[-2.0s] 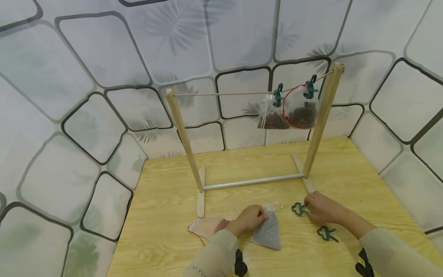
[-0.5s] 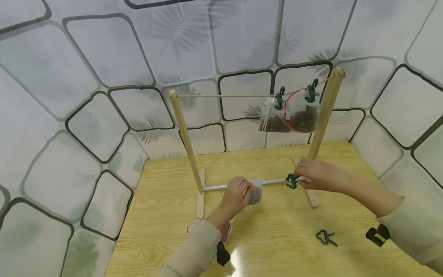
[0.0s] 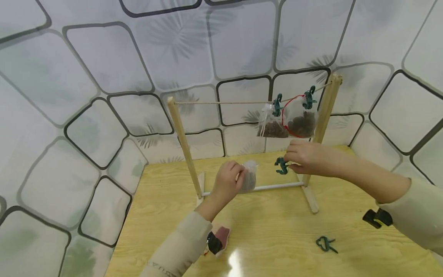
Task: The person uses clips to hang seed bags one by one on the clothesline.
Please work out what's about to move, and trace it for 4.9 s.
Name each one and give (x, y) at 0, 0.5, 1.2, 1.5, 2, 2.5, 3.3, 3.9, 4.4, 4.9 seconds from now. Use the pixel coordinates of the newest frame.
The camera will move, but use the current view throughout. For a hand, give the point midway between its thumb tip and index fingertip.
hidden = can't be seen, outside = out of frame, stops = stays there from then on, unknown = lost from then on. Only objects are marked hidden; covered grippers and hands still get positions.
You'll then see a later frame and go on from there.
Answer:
mesh bag of gray seeds: (248, 177) (236, 160) (237, 139) (238, 134) (241, 132) stops
green plastic clip: (282, 165) (267, 137) (250, 97) (251, 99) (249, 108) (246, 108) stops
left hand: (245, 170) (232, 150) (231, 129) (231, 123) (234, 118) (236, 117) (233, 133) (234, 164) (231, 187) (221, 210)
right hand: (285, 164) (275, 136) (255, 94) (254, 93) (252, 102) (246, 104) (246, 107) (245, 143) (250, 172) (264, 196)

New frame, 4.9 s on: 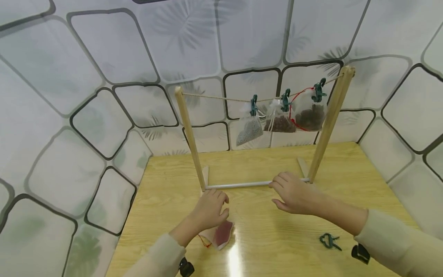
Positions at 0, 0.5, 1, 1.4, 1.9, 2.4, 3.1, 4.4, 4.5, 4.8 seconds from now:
mesh bag of pink-red seeds: (219, 232) (219, 232) (219, 232) (217, 232) (220, 231) (226, 227) (226, 228) (222, 221) (221, 220) (214, 208)
green plastic clip: (329, 241) (329, 241) (329, 241) (330, 241) (318, 236) (289, 226) (287, 226) (277, 214) (275, 211) (273, 197)
left hand: (226, 205) (207, 217) (195, 221) (195, 231) (200, 228) (209, 216) (211, 218) (212, 211) (212, 210) (213, 200)
right hand: (270, 192) (285, 208) (311, 223) (333, 243) (325, 235) (296, 229) (295, 228) (287, 214) (286, 210) (282, 193)

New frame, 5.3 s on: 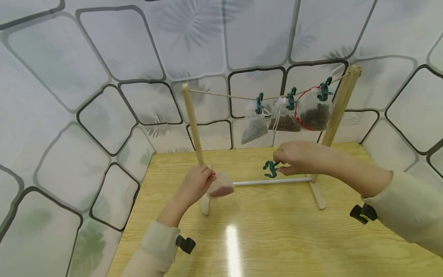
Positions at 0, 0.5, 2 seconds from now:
mesh bag of pink-red seeds: (221, 185) (220, 166) (229, 123)
green plastic clip: (271, 168) (252, 145) (230, 96)
left hand: (215, 176) (214, 155) (218, 108)
right hand: (280, 168) (263, 143) (235, 93)

